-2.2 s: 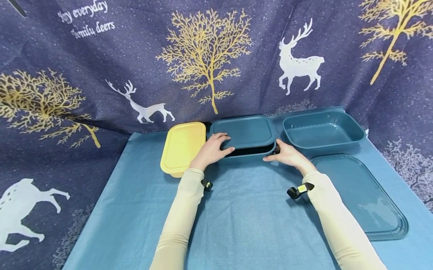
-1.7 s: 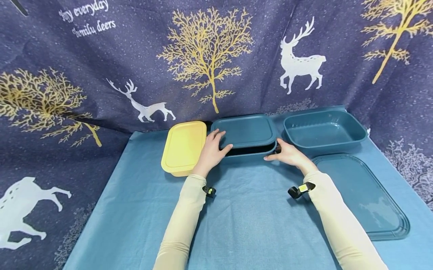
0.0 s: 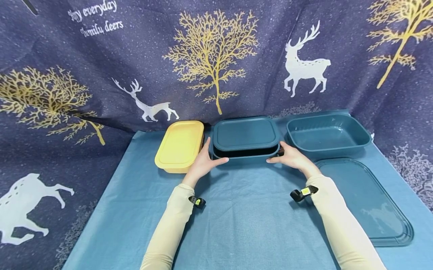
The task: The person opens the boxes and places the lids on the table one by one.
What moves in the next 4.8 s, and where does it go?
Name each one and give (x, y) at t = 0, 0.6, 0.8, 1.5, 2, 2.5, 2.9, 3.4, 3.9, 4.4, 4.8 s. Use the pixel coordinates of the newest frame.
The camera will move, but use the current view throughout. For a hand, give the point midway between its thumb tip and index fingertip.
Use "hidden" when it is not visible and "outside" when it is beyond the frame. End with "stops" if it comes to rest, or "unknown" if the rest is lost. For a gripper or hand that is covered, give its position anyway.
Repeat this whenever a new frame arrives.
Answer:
medium teal plastic lid: (246, 133) (246, 133) (246, 133) (246, 133) (246, 132) (245, 132) (245, 132) (244, 131) (244, 130) (243, 128) (245, 122)
right hand: (271, 152) (270, 152) (270, 152) (277, 140) (260, 138) (254, 141) (255, 142) (255, 139) (257, 135) (257, 133) (258, 129)

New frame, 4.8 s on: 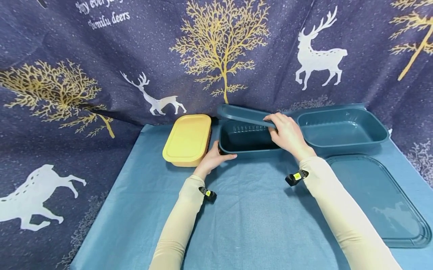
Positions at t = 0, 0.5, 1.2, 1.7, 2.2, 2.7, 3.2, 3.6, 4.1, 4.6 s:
medium teal plastic lid: (253, 117) (255, 111) (258, 95) (268, 92) (271, 99) (268, 117) (264, 137) (262, 155) (263, 174) (265, 184)
right hand: (267, 124) (270, 118) (278, 108) (287, 104) (293, 108) (290, 117) (284, 125) (278, 137) (273, 149) (270, 158)

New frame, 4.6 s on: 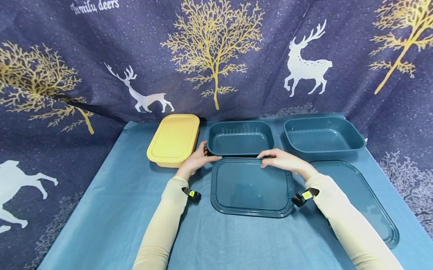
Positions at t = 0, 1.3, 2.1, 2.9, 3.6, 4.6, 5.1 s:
medium teal plastic lid: (252, 187) (250, 197) stops
right hand: (258, 161) (255, 174) (254, 176) (252, 171) (234, 159) (195, 146) (188, 151)

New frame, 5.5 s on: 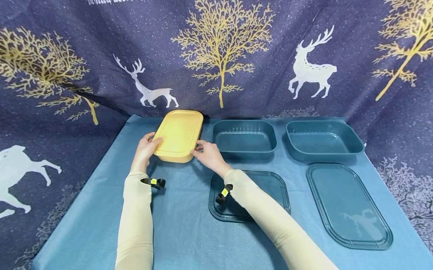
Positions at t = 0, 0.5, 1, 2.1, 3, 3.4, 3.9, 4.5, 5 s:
left hand: (156, 134) (157, 137) (158, 139) (165, 137) (187, 158) (186, 159) (186, 159) (184, 153) (179, 147)

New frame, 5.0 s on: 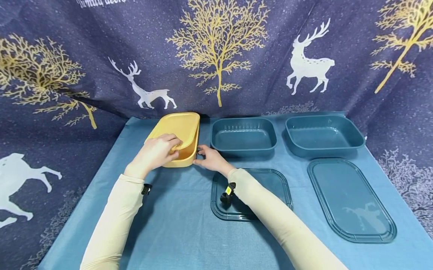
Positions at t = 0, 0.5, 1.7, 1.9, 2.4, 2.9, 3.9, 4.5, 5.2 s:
left hand: (178, 148) (174, 146) (160, 155) (160, 155) (163, 155) (162, 153) (178, 145) (178, 145) (173, 139)

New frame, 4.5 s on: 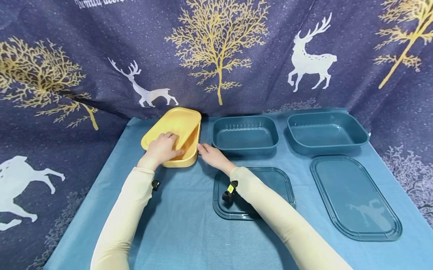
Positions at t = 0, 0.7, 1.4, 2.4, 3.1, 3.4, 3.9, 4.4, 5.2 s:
yellow plastic lid: (172, 130) (172, 127) (166, 123) (137, 129) (127, 134) (127, 140) (128, 146) (128, 149) (132, 154)
left hand: (179, 144) (174, 139) (158, 130) (118, 130) (106, 134) (104, 140) (107, 148) (104, 153) (107, 162)

